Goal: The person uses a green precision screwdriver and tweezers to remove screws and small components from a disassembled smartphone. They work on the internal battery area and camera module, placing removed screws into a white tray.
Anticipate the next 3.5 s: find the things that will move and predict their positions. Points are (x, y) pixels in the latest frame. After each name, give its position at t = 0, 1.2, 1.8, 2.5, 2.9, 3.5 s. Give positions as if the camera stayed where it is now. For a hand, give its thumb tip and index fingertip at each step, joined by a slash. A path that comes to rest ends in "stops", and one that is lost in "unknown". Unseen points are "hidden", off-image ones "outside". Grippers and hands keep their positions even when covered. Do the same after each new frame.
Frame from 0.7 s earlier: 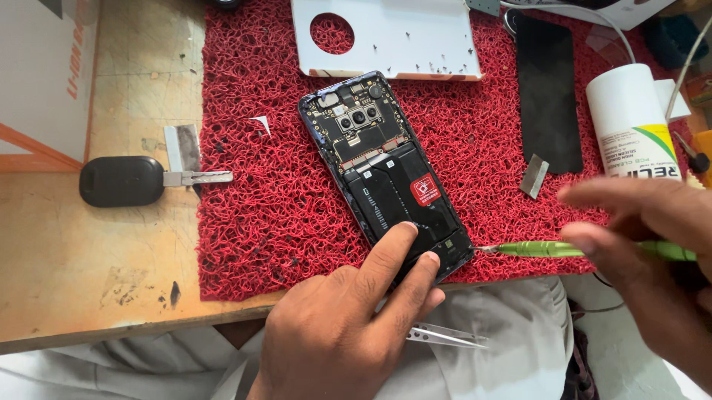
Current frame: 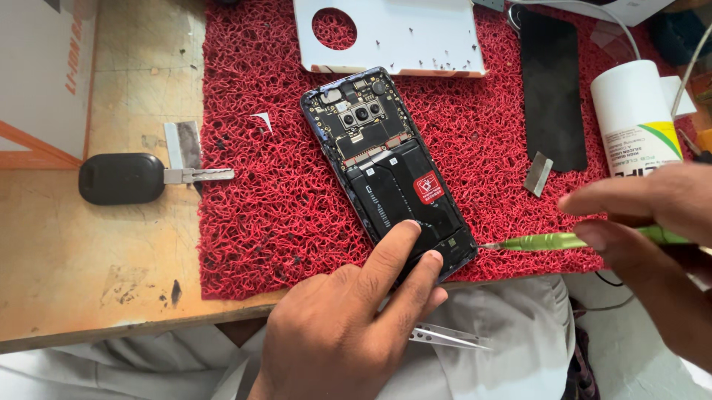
green precision screwdriver: (578, 240) (535, 178) stops
metal tweezers: (436, 336) (519, 358) (516, 250) (525, 260) (505, 260) (499, 258)
left hand: (435, 294)/(426, 257) (488, 368)/(474, 308) (439, 292)/(422, 252) (442, 293)/(429, 254) (437, 288)/(428, 249) (440, 284)/(431, 249)
right hand: (591, 248)/(582, 218) (525, 363)/(502, 341) (527, 269)/(511, 240) (522, 274)/(517, 234) (519, 279)/(510, 242) (511, 278)/(509, 240)

